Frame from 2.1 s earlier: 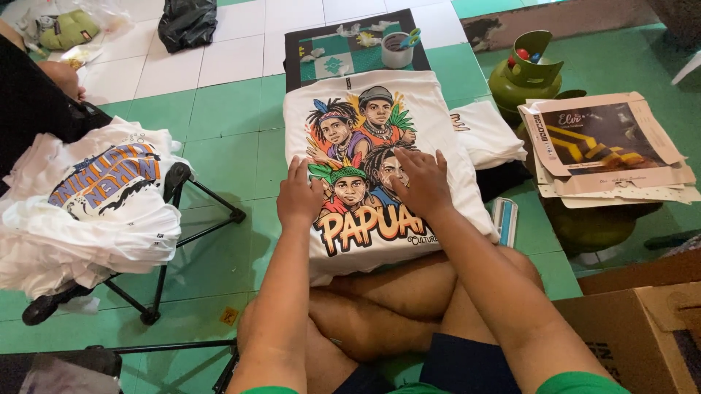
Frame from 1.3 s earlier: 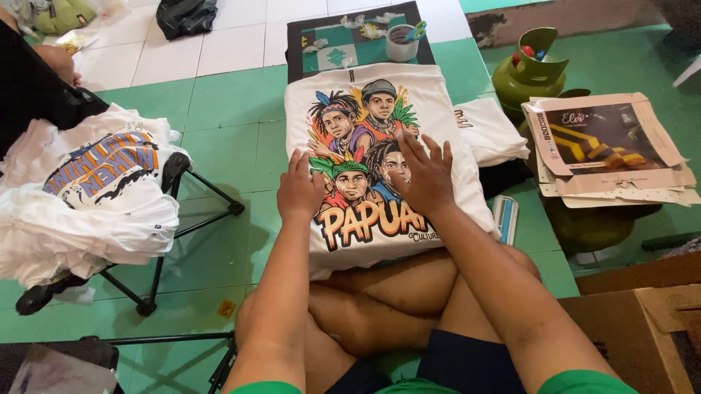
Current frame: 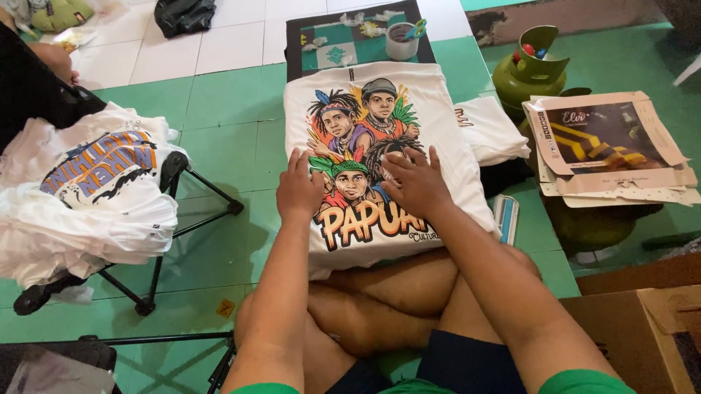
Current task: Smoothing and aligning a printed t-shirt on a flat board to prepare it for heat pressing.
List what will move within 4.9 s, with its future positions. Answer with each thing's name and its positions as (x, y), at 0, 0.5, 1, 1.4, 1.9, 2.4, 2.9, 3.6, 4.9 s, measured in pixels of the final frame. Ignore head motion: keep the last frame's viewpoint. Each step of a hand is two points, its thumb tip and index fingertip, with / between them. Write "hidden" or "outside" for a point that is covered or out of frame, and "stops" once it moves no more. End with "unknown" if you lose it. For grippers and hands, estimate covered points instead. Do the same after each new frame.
right hand: (382, 182)/(383, 161) (341, 173)/(342, 133) (368, 134)/(375, 121) (399, 137)/(413, 119) (384, 172)/(383, 148) (382, 172)/(384, 159) (383, 169)/(387, 157) (384, 168)/(392, 156) (386, 170)/(392, 142)

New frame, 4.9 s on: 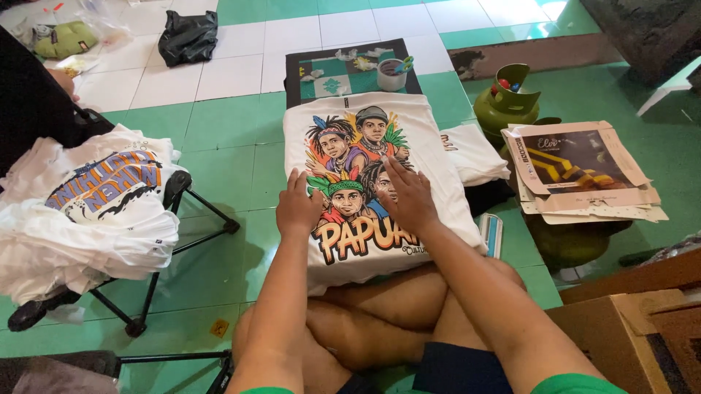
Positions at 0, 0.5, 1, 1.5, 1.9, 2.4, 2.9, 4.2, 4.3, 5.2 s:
right hand: (380, 188)/(385, 163) (376, 191)/(386, 171) (377, 192)/(387, 177) (382, 190)/(391, 173) (382, 191)/(389, 174) (380, 194)/(387, 171) (347, 209)/(344, 188) (332, 215)/(334, 194) (333, 212)/(334, 184) (355, 197)/(353, 175)

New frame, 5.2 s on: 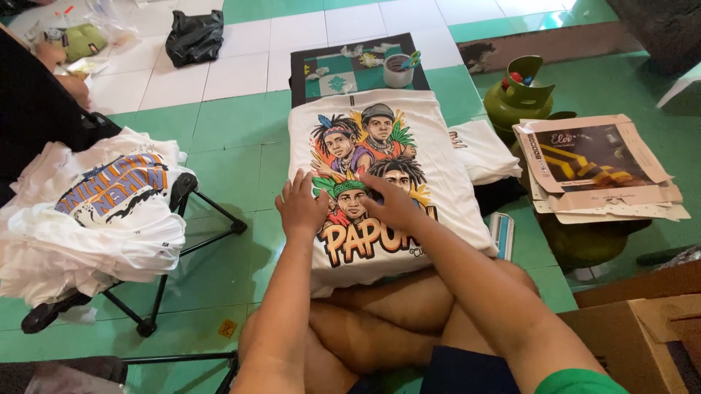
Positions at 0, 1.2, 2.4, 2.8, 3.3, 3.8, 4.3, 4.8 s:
left hand: (324, 193)/(310, 176) (333, 198)/(334, 178) (333, 198)/(334, 178) (333, 198)/(333, 179) (347, 200)/(344, 186) stops
right hand: (361, 198)/(359, 175) (352, 214)/(349, 189) (354, 207)/(358, 190) (358, 200)/(364, 172) (359, 210)/(362, 177) (357, 214)/(357, 194) stops

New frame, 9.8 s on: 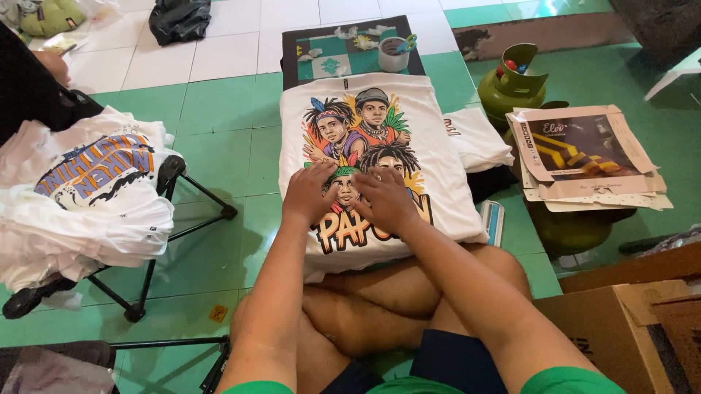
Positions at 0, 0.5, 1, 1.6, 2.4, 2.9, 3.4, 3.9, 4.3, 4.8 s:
right hand: (350, 202)/(352, 182) (352, 198)/(352, 182) (354, 197)/(351, 183) (350, 198)/(354, 183) (351, 199)/(353, 168) (352, 197)/(353, 182) (353, 198)/(353, 184) (354, 195)/(360, 160) (355, 192)/(362, 164) (357, 193)/(363, 166)

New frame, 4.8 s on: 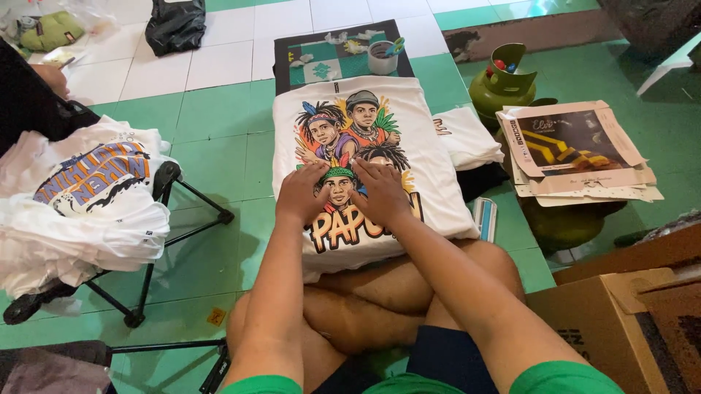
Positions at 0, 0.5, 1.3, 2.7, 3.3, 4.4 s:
right hand: (349, 191)/(353, 165) (350, 192)/(352, 166) (350, 191)/(351, 164) (346, 195)/(349, 184) (347, 194)/(349, 183) (349, 194)/(347, 172)

